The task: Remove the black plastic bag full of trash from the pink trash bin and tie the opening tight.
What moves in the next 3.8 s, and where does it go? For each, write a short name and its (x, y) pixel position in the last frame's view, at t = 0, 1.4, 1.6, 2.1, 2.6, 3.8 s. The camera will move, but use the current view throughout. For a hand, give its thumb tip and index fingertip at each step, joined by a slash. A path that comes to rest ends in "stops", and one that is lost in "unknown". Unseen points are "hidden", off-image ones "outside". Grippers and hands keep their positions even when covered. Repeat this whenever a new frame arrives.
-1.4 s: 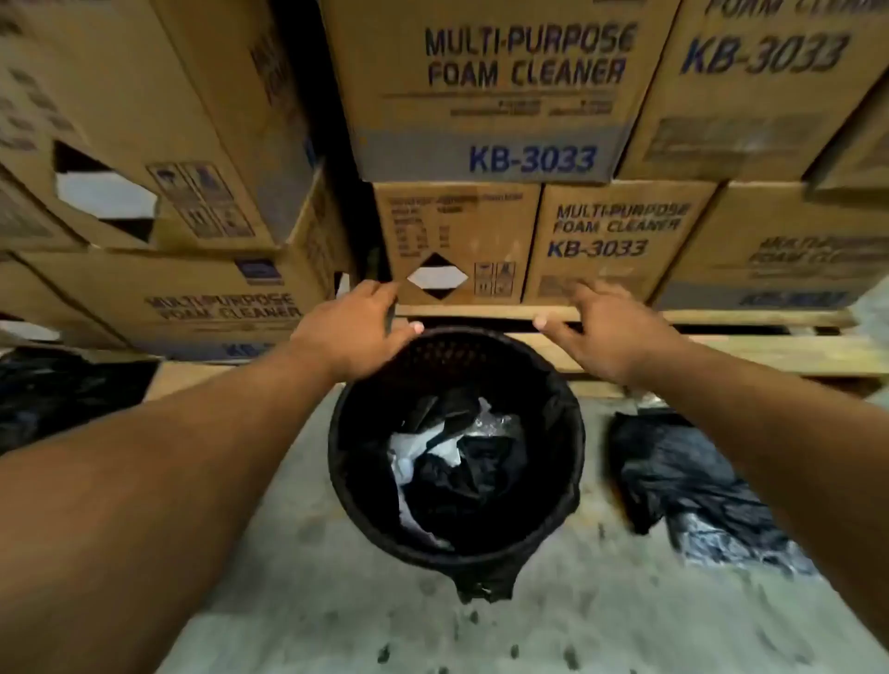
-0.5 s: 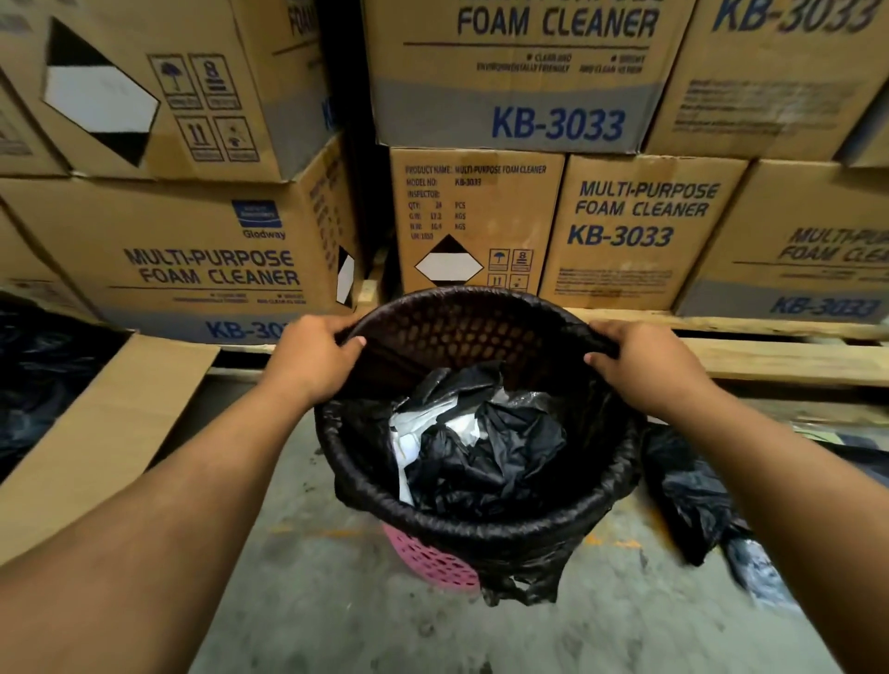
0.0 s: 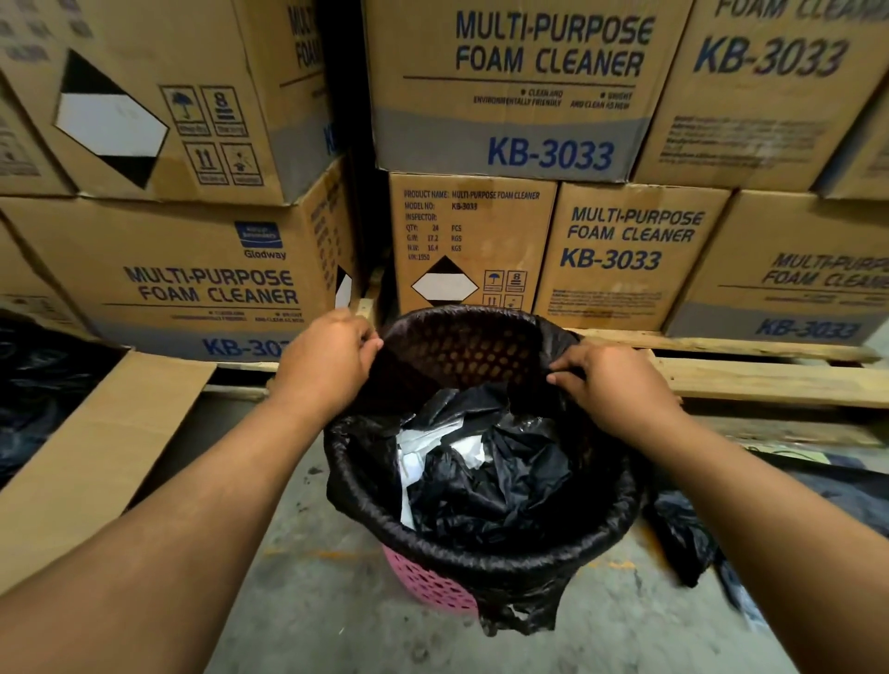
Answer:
black plastic bag full of trash: (483, 456) (488, 452) (487, 452) (489, 452) (491, 462) (507, 449)
left hand: (378, 337)/(371, 343) (407, 338)/(399, 342) (394, 337)/(385, 319) (363, 357)/(350, 360) (384, 362)/(371, 338) (417, 189)/(431, 167)
right hand: (548, 371)/(550, 366) (582, 345)/(587, 348) (578, 351)/(579, 346) (626, 353)/(648, 367) (603, 364)/(609, 366) (644, 172)/(631, 205)

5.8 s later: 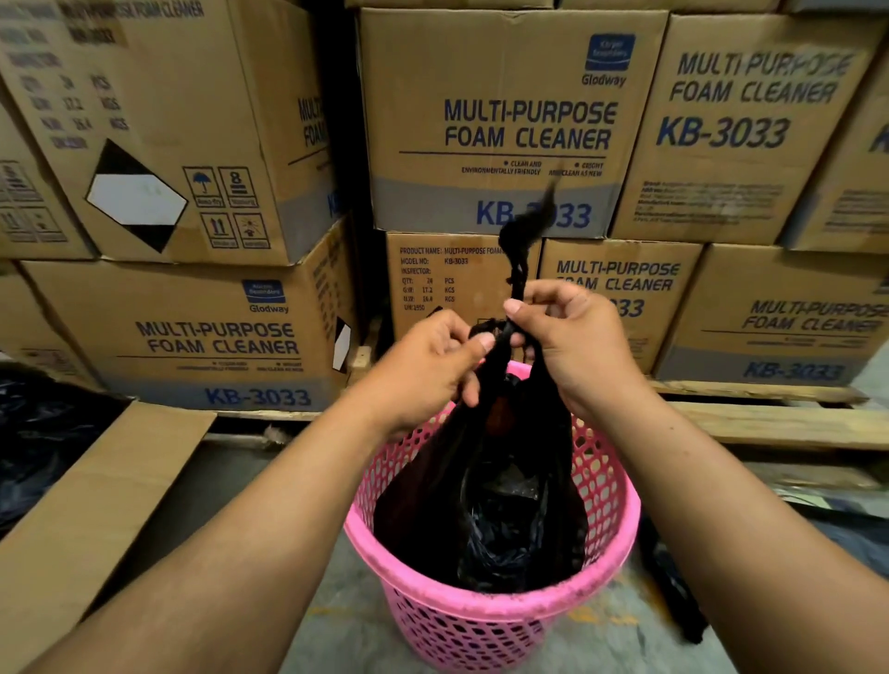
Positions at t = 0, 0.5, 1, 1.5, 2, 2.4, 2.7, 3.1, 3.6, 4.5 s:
black plastic bag full of trash: (486, 486) (485, 488) (484, 493) (483, 469) (476, 500) (478, 507) (481, 515) (474, 511) (477, 506) (484, 504)
left hand: (486, 339)/(476, 351) (468, 335)/(456, 341) (457, 323)/(449, 333) (364, 283)/(362, 294) (323, 413)/(321, 422) (379, 314)/(377, 318) (482, 332)/(488, 305) (486, 305)/(483, 313) (475, 296)/(457, 279) (498, 368)/(505, 379)
right hand: (509, 303)/(516, 293) (494, 357)/(498, 370) (513, 317)/(508, 322) (600, 284)/(596, 291) (617, 413)/(617, 418) (593, 309)/(596, 305) (514, 269)/(517, 261) (528, 322)/(514, 285) (495, 352)/(497, 337) (508, 327)/(504, 348)

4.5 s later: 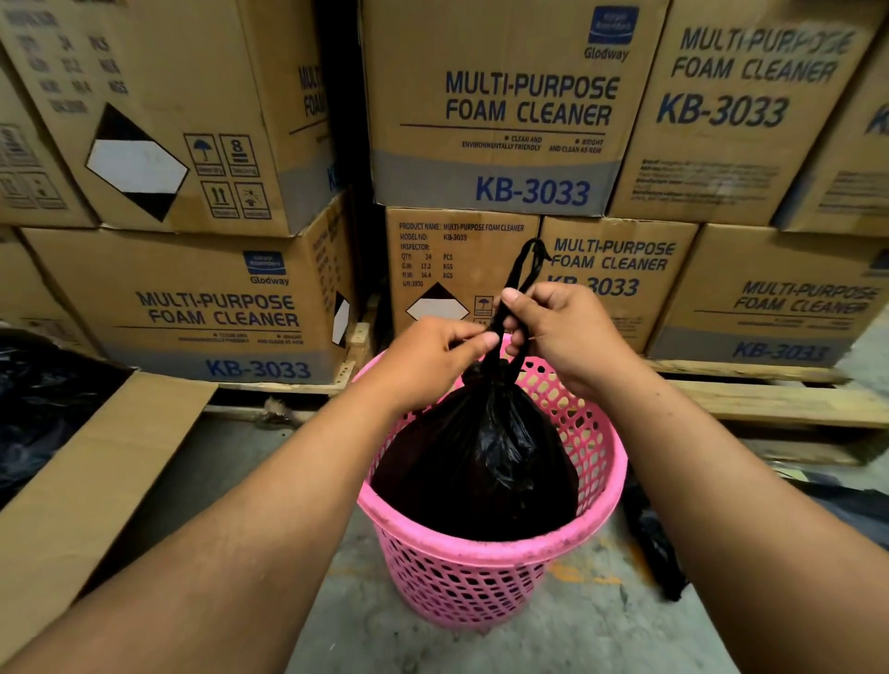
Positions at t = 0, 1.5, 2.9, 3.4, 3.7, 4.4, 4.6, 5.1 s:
black plastic bag full of trash: (479, 463) (476, 446) (475, 455) (476, 456) (475, 460) (478, 500) (488, 459) outside
left hand: (495, 335)/(502, 346) (444, 259)/(451, 267) (487, 295)/(486, 284) (514, 274)/(509, 270) (494, 230)/(490, 222) (430, 300)/(422, 286) (384, 210)/(370, 215) unknown
right hand: (506, 296)/(501, 316) (522, 268)/(515, 274) (501, 258)/(494, 254) (478, 340)/(478, 329) (480, 306)/(488, 313) (493, 316)/(515, 323) (518, 188)/(535, 205) unknown

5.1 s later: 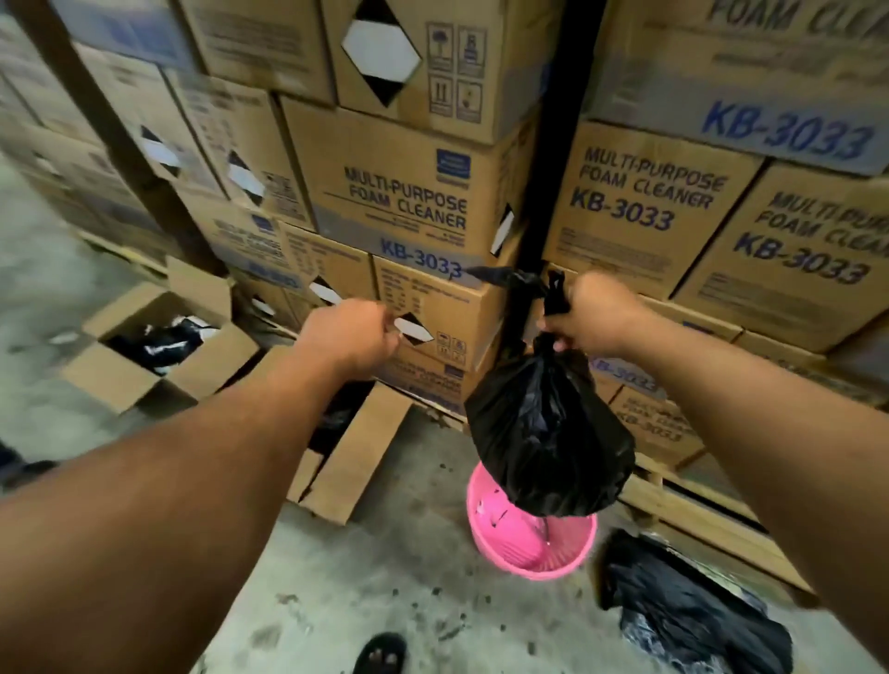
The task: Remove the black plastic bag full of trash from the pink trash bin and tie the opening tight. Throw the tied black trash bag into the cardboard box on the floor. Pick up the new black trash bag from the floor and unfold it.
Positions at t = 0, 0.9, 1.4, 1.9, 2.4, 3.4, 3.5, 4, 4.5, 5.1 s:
black plastic bag full of trash: (550, 431) (287, 390) (279, 393) (335, 416) (335, 416) (335, 416) (335, 416) hidden hidden hidden
new empty black trash bag: (692, 605) (692, 605) (692, 605) (692, 605) (692, 605) (692, 605) (692, 605) (692, 605) (692, 605) (663, 591)
left hand: (401, 328)/(391, 324) (133, 318)/(125, 322) (138, 345)/(132, 346) (165, 328)/(164, 324) (333, 251)/(328, 245) outside outside (787, 576)/(770, 555) (669, 598)/(664, 569) (659, 606)/(660, 564)
right hand: (538, 325)/(547, 334) (227, 295)/(241, 295) (214, 321)/(227, 323) (239, 319)/(259, 316) (389, 272)/(418, 247) outside outside (845, 594)/(849, 572) (702, 618)/(713, 596) (685, 614)/(701, 587)

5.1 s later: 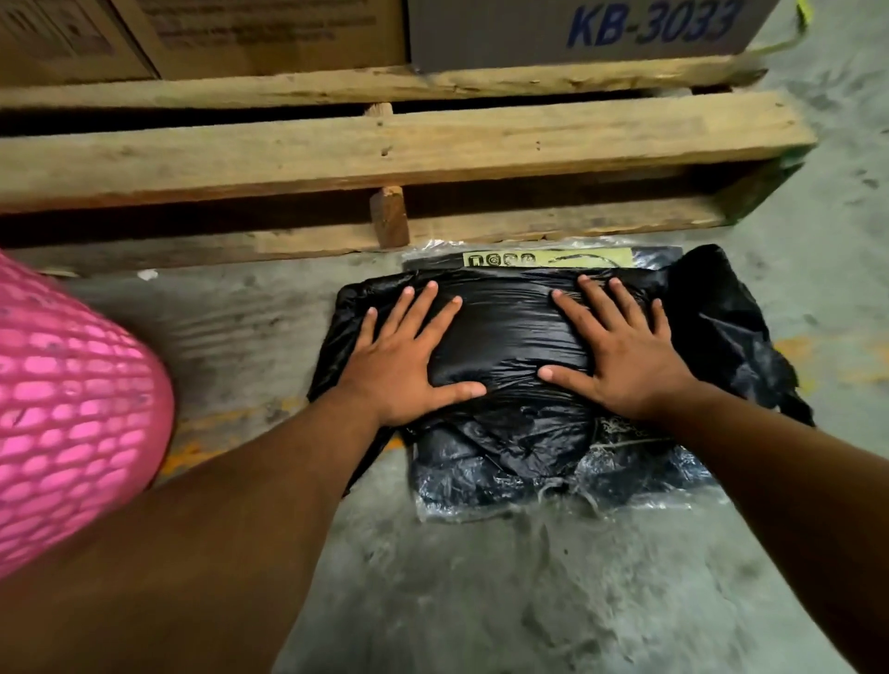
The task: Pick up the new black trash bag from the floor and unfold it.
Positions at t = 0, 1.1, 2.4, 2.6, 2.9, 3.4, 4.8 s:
new empty black trash bag: (521, 354) (520, 371) outside outside outside outside outside
left hand: (482, 388)/(458, 294) (437, 374)/(443, 322) unknown
right hand: (543, 367)/(557, 288) (585, 370)/(577, 314) unknown

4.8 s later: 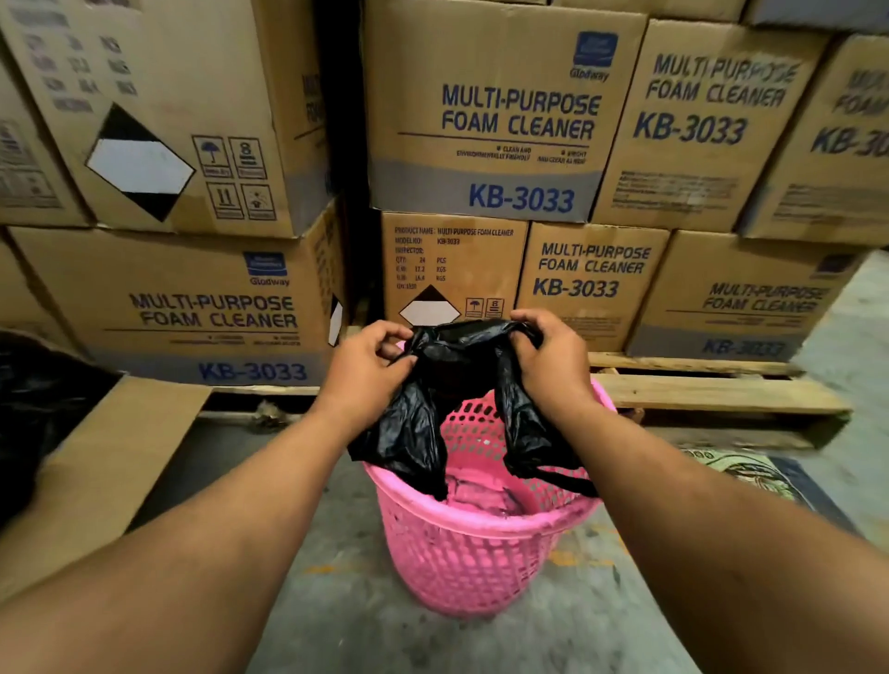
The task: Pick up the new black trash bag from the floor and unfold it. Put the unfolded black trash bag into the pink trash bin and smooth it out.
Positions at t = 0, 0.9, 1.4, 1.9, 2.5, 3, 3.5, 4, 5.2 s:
new empty black trash bag: (465, 372) (477, 440) (486, 421) (483, 420) (478, 402) (476, 407) (475, 413) (472, 417) (508, 406)
left hand: (410, 359)/(413, 340) (455, 364)/(452, 372) (469, 396)/(457, 358) (439, 376)/(445, 362) (390, 348)/(418, 330) (425, 331)/(403, 341) (453, 339)/(465, 312) (446, 357)/(450, 322) (580, 388)/(588, 350)
right hand: (516, 334)/(509, 317) (474, 390)/(478, 393) (496, 357)/(498, 362) (505, 357)/(498, 352) (504, 332)/(493, 326) (495, 326)/(473, 329) (489, 327)/(476, 331) (480, 367)/(496, 357) (593, 321)/(576, 326)

